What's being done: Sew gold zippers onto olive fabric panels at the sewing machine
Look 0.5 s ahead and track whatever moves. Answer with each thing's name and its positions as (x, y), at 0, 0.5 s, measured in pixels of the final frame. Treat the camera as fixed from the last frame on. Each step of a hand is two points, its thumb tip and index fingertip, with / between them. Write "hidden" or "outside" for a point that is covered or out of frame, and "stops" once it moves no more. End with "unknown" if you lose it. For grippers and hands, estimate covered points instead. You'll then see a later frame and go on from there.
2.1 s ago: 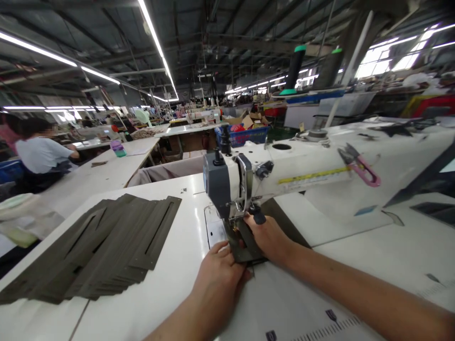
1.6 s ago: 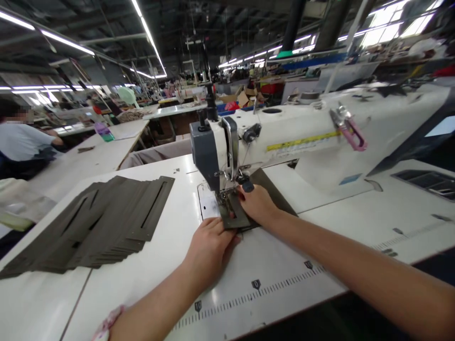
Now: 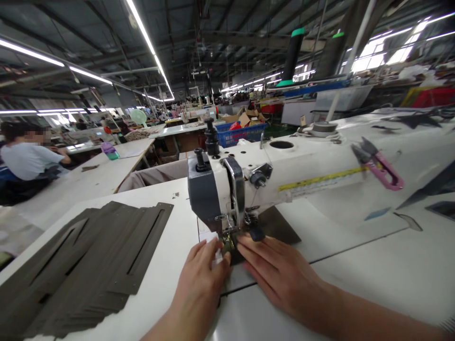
left hand: (225, 262)/(232, 257) (226, 252)/(231, 250)
right hand: (249, 264)/(238, 255) (240, 247)/(228, 245)

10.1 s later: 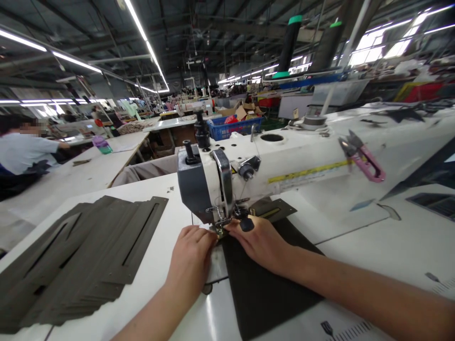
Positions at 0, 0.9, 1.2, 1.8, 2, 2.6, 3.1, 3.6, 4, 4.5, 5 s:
olive fabric panel with gold zipper: (262, 256) (260, 252) (260, 249) (259, 242) (260, 244) (255, 249) (251, 248) (253, 247) (259, 242) (259, 244) (259, 239)
right hand: (233, 232)/(229, 238) (234, 237)/(227, 240) (234, 235)/(227, 239) (233, 230)/(225, 236) (233, 231)/(225, 236) (250, 208)/(248, 217) (245, 203)/(250, 219) (246, 203)/(248, 219) (233, 237)/(225, 239) (232, 234)/(227, 242) (231, 232)/(226, 240)

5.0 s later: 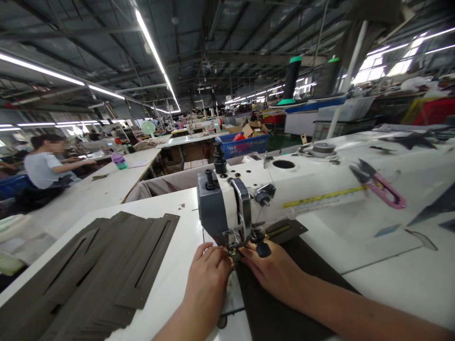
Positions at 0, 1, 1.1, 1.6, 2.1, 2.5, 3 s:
olive fabric panel with gold zipper: (277, 265) (273, 285) (272, 283) (275, 280) (249, 302) outside outside
left hand: (232, 260)/(233, 266) (230, 262)/(234, 266) (231, 262)/(234, 267) (229, 260)/(233, 265) outside/(248, 337) outside/(279, 334) (257, 338)/(274, 337)
right hand: (246, 255)/(241, 265) (253, 265)/(240, 259) (253, 263)/(240, 260) (254, 259)/(246, 257) unknown

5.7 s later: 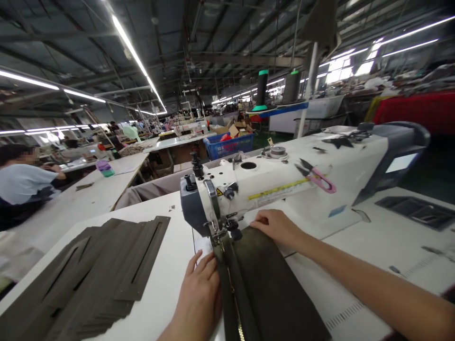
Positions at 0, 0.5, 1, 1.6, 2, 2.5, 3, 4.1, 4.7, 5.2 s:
olive fabric panel with gold zipper: (256, 284) (258, 291) (257, 296) (258, 301) (254, 294) (250, 292) (256, 283) (245, 254) (244, 251) (239, 263)
left hand: (219, 283)/(231, 273) (219, 279)/(227, 278) (218, 271)/(229, 262) (219, 270)/(230, 264) (220, 267)/(228, 259) (220, 283)/(230, 272) (220, 285)/(230, 274) (220, 260)/(225, 254) (216, 266)/(225, 256) (215, 288)/(226, 261)
right hand: (251, 223)/(257, 228) (247, 233)/(245, 237) (235, 259)/(225, 248) (235, 260)/(226, 248) (234, 256)/(224, 249) (243, 283)/(239, 287) (255, 334)/(238, 318) (244, 283)/(230, 285) (236, 282)/(225, 278) (226, 242)/(231, 242)

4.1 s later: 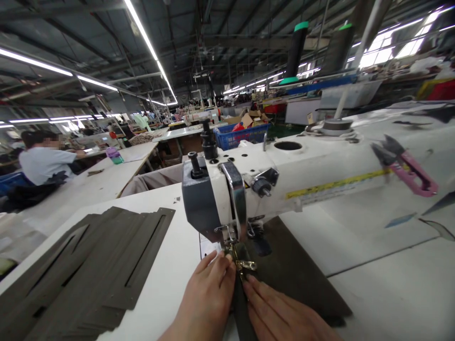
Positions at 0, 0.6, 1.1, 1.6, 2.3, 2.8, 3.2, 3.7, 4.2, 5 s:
olive fabric panel with gold zipper: (267, 270) (266, 265) (257, 279) (260, 273) (266, 258) (261, 247) (260, 252) (262, 242) (258, 245) (251, 242)
left hand: (233, 275)/(239, 265) (226, 280)/(238, 268) (224, 312)/(239, 275) (228, 302)/(240, 273) (233, 304)/(245, 290) (229, 284)/(240, 268) (229, 282)/(235, 274) (229, 265)/(234, 264) (226, 279)/(235, 271) (228, 259)/(233, 262)
right hand: (267, 315)/(245, 308) (255, 312)/(239, 301) (239, 247)/(246, 248) unknown

